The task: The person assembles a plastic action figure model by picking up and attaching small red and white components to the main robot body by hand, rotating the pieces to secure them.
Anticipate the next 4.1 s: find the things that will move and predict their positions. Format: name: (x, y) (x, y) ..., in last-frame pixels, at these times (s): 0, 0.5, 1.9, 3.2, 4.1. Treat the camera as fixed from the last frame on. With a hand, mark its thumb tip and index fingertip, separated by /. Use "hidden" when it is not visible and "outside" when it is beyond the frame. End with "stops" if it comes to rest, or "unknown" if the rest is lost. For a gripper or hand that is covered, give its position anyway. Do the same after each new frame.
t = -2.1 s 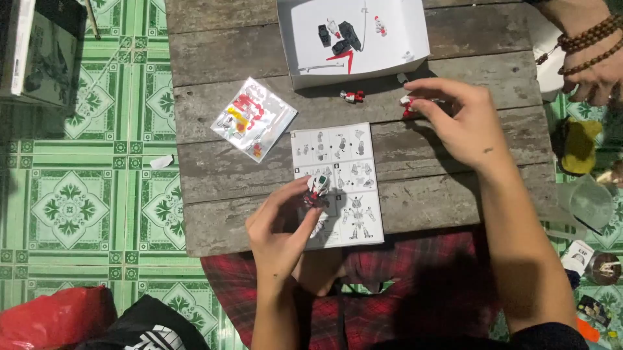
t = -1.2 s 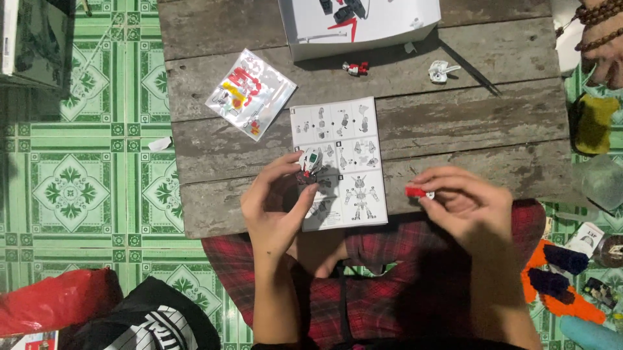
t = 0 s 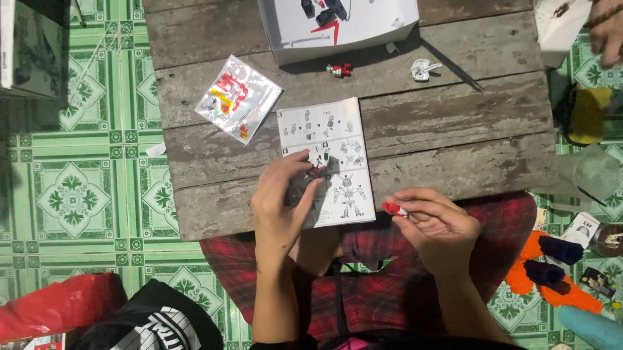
robot figure body with white head: (317, 165) (326, 130) stops
red and white robot limb: (392, 208) (381, 202) (380, 214) (382, 221) (391, 226)
small white armor piece: (403, 212) hidden (398, 198) (393, 217) (403, 229)
left hand: (320, 178)/(310, 166) (382, 222)/(375, 201) (385, 227)/(376, 209) (378, 233)/(374, 215) (393, 241)/(388, 223)
right hand: (392, 217)/(401, 206) (383, 220)/(390, 205) (404, 212)/(417, 195) (396, 235)/(400, 222) (415, 237)/(423, 227)

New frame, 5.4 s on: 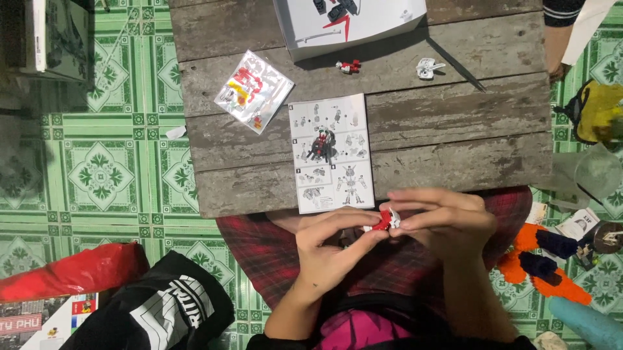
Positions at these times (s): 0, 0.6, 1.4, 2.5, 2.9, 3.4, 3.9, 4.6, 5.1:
robot figure body with white head: (321, 145) (321, 145) (321, 145) (283, 148) stops
red and white robot limb: (380, 223) (384, 228) (363, 237) (366, 192) (367, 188) (382, 190) (353, 182) (341, 175) (342, 177)
small white armor piece: (394, 219) (395, 226) (389, 237) hidden hidden hidden (389, 184) stops
left hand: (384, 237)/(376, 221) (384, 236)/(377, 227) (368, 250)/(360, 236) (293, 156)/(277, 141) (289, 154)/(271, 139) (365, 195)/(374, 185) (347, 195)/(341, 171) (334, 184)/(333, 171) (338, 189)/(331, 175)
right hand: (394, 237)/(404, 225) (403, 235)/(404, 228) (381, 252)/(378, 230) (370, 191)/(366, 184) (370, 190)/(366, 182) (380, 192)/(381, 181) (384, 187)/(385, 177) (387, 184)/(387, 176) (384, 188)/(388, 178)

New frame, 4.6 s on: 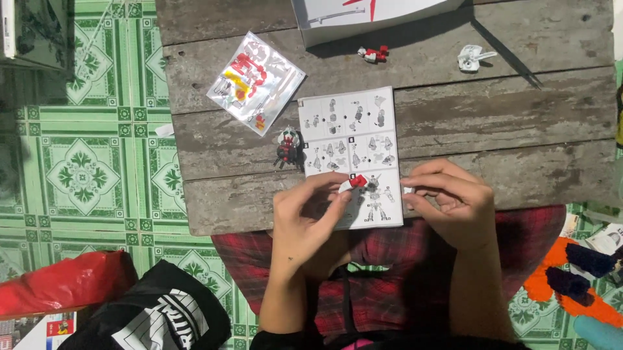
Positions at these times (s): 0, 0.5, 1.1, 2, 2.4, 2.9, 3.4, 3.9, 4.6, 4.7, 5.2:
red and white robot limb: (354, 183) (355, 183) (358, 184) (363, 193) (368, 193) (370, 198) (412, 140) (423, 97) (439, 40) stops
red and white robot limb: (373, 53) (373, 53) (373, 53) (373, 53) (373, 53) (373, 53) (373, 53) (376, 49) (368, 189) (368, 187) (371, 183)
small white armor piece: (408, 190) (409, 193) (426, 187) hidden hidden hidden hidden (423, 27) hidden hidden hidden
left hand: (345, 193)/(345, 178) (350, 198)/(342, 181) (350, 199)/(345, 189) (352, 199)/(354, 194) (359, 203)/(358, 193) (360, 207)/(359, 200) (370, 203)/(362, 177) (322, 199)/(325, 210) (363, 208)/(358, 187) (363, 200)/(361, 188) (364, 202)/(363, 188)
right hand: (405, 190)/(407, 181) (401, 195)/(407, 183) (416, 183)/(404, 188) (377, 196)/(373, 187) (380, 195)/(377, 187) (379, 197)/(378, 190) (419, 144)/(413, 146) (398, 54)/(394, 33) (386, 198)/(375, 191) (382, 189)/(368, 186) (374, 187)/(371, 181)

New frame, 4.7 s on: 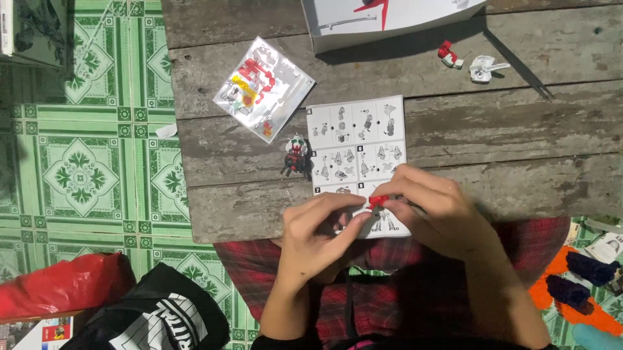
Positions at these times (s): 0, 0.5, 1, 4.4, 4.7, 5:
red and white robot limb: (375, 203) (378, 198) (381, 197) (435, 171) (400, 191) (378, 212)
right hand: (386, 202)/(372, 198) (378, 199)/(375, 193) (384, 194)/(383, 191) (446, 168)/(444, 159) (408, 188)/(405, 180) (383, 205)/(386, 192)

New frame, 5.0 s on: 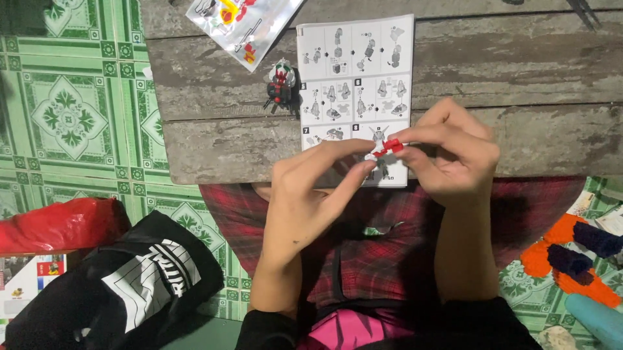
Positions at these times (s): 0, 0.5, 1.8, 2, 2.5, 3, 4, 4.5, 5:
red and white robot limb: (385, 149) (321, 160) (371, 183) (372, 180) (375, 176) (376, 180) (374, 178) (346, 172) (348, 177)
small white armor piece: hidden hidden (431, 150) hidden hidden hidden hidden hidden (478, 111)
left hand: (368, 169)/(368, 146) (316, 177)/(306, 155) (357, 197)/(355, 184) (363, 200)/(356, 189) (368, 201)/(365, 193) (371, 199)/(359, 184) (373, 196)/(365, 178) (352, 187)/(332, 151) (354, 192)/(339, 164)
right hand: (393, 151)/(398, 136) (409, 138)/(409, 127) (378, 193)/(383, 168) (375, 181)/(385, 166) (378, 182)/(380, 161) (380, 177)/(382, 162) (383, 184)/(380, 162) (485, 121)/(500, 116) (464, 115)/(481, 116)

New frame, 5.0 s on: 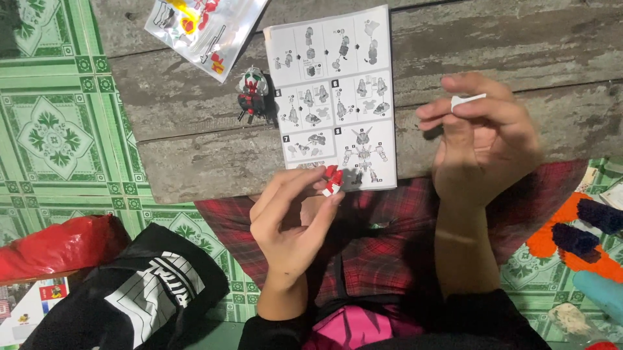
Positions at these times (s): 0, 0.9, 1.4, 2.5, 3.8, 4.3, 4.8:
red and white robot limb: (332, 181) (340, 185) (349, 179) (360, 180) (365, 175) (367, 175) (370, 184)
small white armor piece: (463, 101) (405, 140) (388, 148) (373, 171) (377, 168) (379, 171) (384, 182)
left hand: (340, 196)/(320, 169) (347, 199)/(331, 179) (350, 199)/(344, 194) (359, 198)/(348, 191) (356, 194)/(356, 187) (358, 192)/(355, 185) (368, 198)/(363, 180)
right hand: (449, 107)/(466, 106) (399, 142)/(416, 128) (379, 161)/(392, 140) (371, 185)/(378, 162) (381, 182)/(383, 173) (385, 186)/(387, 172) (389, 179)/(391, 167)

